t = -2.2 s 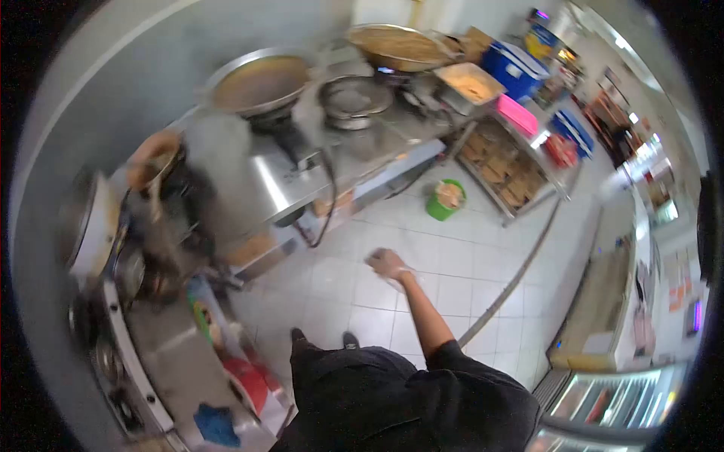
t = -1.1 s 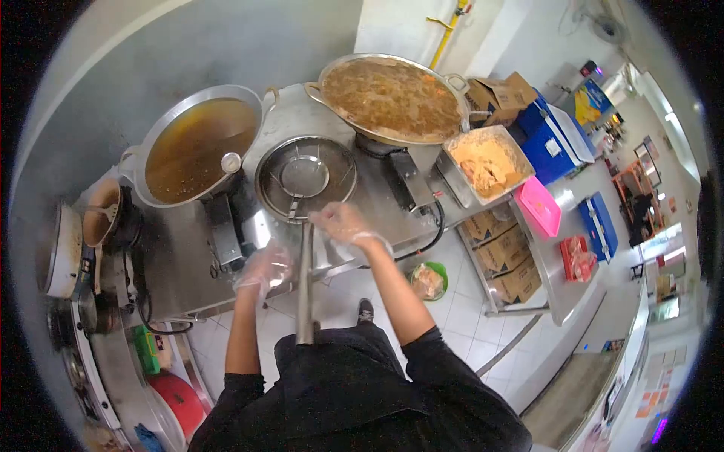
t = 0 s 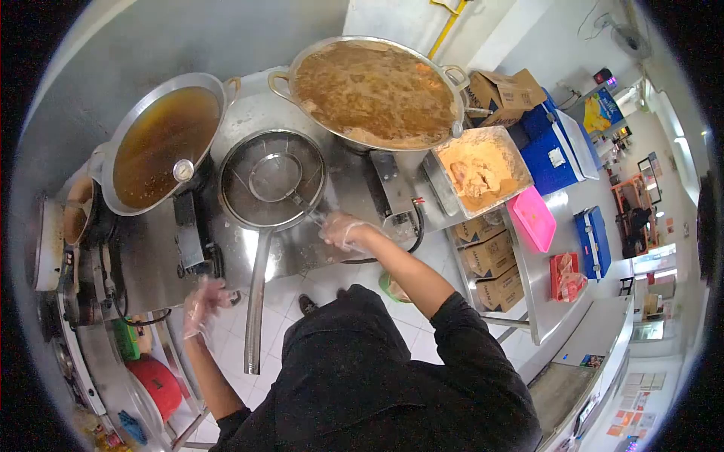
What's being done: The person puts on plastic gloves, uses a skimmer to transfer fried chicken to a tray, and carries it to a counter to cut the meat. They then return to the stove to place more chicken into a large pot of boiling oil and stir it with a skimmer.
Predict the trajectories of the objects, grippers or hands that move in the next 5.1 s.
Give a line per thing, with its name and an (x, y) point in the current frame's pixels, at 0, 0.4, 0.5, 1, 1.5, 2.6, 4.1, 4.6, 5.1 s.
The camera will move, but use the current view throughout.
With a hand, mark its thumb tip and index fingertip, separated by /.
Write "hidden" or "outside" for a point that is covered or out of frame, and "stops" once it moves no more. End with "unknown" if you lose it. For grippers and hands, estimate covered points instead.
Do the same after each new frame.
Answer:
small round mesh skimmer: (279, 181) (313, 97) (374, 60) (447, 88) (448, 74) (459, 85) (411, 102) (426, 97) (421, 83)
left hand: (206, 281)/(222, 287) (257, 362)/(264, 362) (272, 364)/(281, 367) (280, 346)/(283, 351) (291, 353)/(297, 358) (276, 337)/(283, 341) (309, 366)/(300, 361) (288, 350)/(292, 353) (288, 350)/(289, 355)
right hand: (322, 239)/(327, 237) (436, 172)/(432, 170) (475, 137)/(474, 132) (489, 115)/(490, 118) (507, 119)/(508, 118) (508, 114)/(509, 115) (470, 103)/(465, 104) (495, 111)/(494, 112) (489, 116)/(492, 120)

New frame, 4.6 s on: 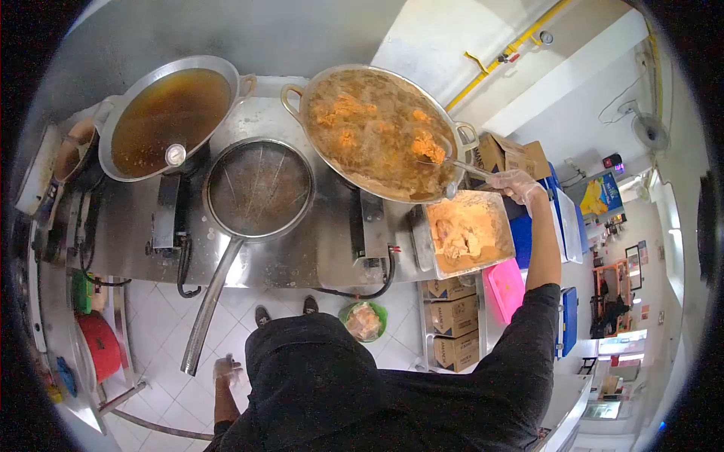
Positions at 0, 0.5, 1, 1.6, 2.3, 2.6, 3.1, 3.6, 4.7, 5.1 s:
small round mesh skimmer: (431, 149) (430, 136) (459, 118) (430, 115) (428, 126) (426, 125) (408, 117) (428, 122) (426, 114) (241, 180)
left hand: (232, 356)/(234, 360) (232, 357)/(232, 361) (235, 347)/(237, 350) (253, 377)/(253, 381) (261, 386)/(259, 391) (259, 375)/(262, 382) (260, 375)/(262, 386) (255, 385)/(256, 395) (240, 380)/(234, 377) (225, 365)/(231, 371)
right hand: (494, 183)/(492, 183) (485, 187)/(488, 192) (518, 170)/(520, 169) (481, 125)/(482, 117) (467, 130)/(466, 128) (460, 129)/(457, 128) (469, 140)/(464, 139) (482, 147)/(480, 147) (492, 178)/(492, 175) (289, 269)/(294, 263)

